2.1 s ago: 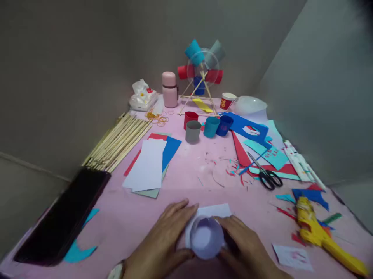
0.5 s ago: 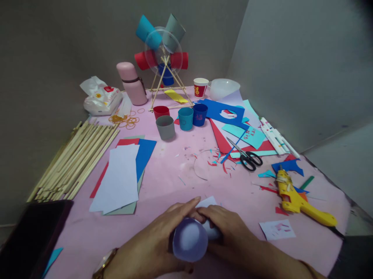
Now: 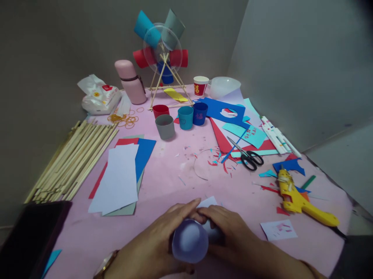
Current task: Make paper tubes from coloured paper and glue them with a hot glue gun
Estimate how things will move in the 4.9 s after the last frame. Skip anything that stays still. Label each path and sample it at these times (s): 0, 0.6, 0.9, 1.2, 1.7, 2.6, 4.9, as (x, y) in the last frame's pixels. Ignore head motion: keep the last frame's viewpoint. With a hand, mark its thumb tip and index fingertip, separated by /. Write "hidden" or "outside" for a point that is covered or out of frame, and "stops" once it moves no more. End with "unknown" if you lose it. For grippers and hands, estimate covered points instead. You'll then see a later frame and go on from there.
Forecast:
white paper tube: (191, 240) (188, 241) (186, 243) (188, 241) (188, 240) (184, 236) (184, 236)
left hand: (191, 275)/(198, 201) outside/(197, 199) outside/(192, 197) (194, 278)/(196, 200) (197, 274)/(198, 201) (172, 278)/(172, 192) unknown
right hand: (201, 246)/(195, 224) (207, 251)/(195, 220) (208, 254)/(195, 218) (208, 252)/(195, 215) (205, 255)/(195, 209) (212, 232)/(204, 206) (217, 113)/(218, 103)

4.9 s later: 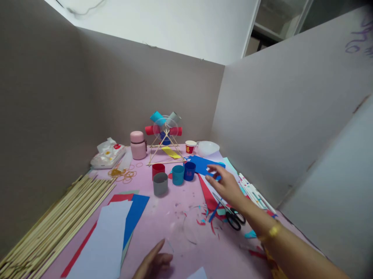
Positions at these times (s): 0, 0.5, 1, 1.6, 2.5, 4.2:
red and white paper cups: (190, 146) (188, 147) (198, 144) outside (207, 272) outside
right hand: (205, 176)/(206, 168) (186, 147)/(187, 143) (208, 150)/(205, 151) outside outside outside

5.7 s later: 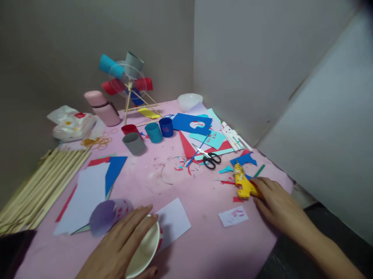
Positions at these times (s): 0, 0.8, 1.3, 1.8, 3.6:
red and white paper cups: hidden (142, 251) (143, 246) hidden (77, 133)
yellow hot glue gun: (245, 184) (248, 182) (238, 177) (240, 190) (228, 182)
right hand: (256, 195)/(248, 182) (252, 192)/(248, 185) (245, 185)/(243, 180) (252, 196)/(244, 179) (172, 202)/(170, 204)

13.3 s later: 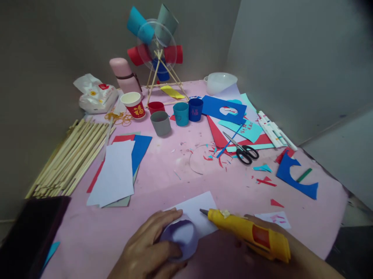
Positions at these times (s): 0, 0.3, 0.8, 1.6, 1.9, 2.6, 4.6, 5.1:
white paper tube: (180, 239) (181, 238) (179, 234) (185, 230) (203, 214) (201, 238) (268, 200) (291, 203)
small white paper sheet: (194, 216) (194, 216) (194, 216) (194, 216) (194, 216) (194, 216) (166, 168) (164, 168)
yellow hot glue gun: (252, 233) (252, 234) (252, 234) (260, 228) (270, 222) (283, 207) (317, 191) (361, 197)
left hand: (176, 257)/(181, 258) (180, 253)/(181, 255) (178, 255)/(184, 238) (175, 239)/(179, 205) (188, 231)/(197, 197) (182, 240)/(189, 207) (151, 168)/(148, 156) (232, 243)/(227, 200)
right hand: (243, 259)/(230, 243) (242, 257)/(232, 245) (242, 258)/(230, 241) (247, 250)/(235, 236) (257, 244)/(250, 239) (264, 222)/(256, 211) (288, 200)/(285, 189) (311, 211)/(306, 183)

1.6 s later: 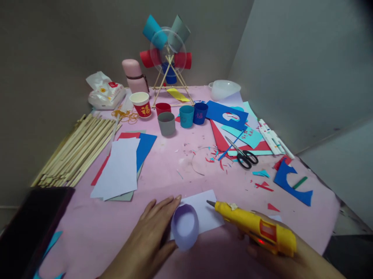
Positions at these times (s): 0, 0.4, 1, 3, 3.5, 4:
white paper tube: (185, 226) (203, 213) (201, 236) (266, 203) (288, 206) (301, 207)
small white paper sheet: (199, 212) (199, 212) (199, 212) (171, 165) stops
yellow hot glue gun: (258, 227) (268, 223) (280, 210) (312, 196) (351, 202) outside
left hand: (175, 235)/(182, 202) (188, 229)/(199, 195) (182, 237)/(191, 204) (158, 165)/(155, 152) (231, 242)/(227, 200) (220, 223)/(221, 198)
right hand: (246, 247)/(234, 234) (255, 242)/(248, 237) (261, 223)/(254, 213) (285, 204)/(283, 193) (306, 212)/(303, 188) (317, 214)/(323, 185)

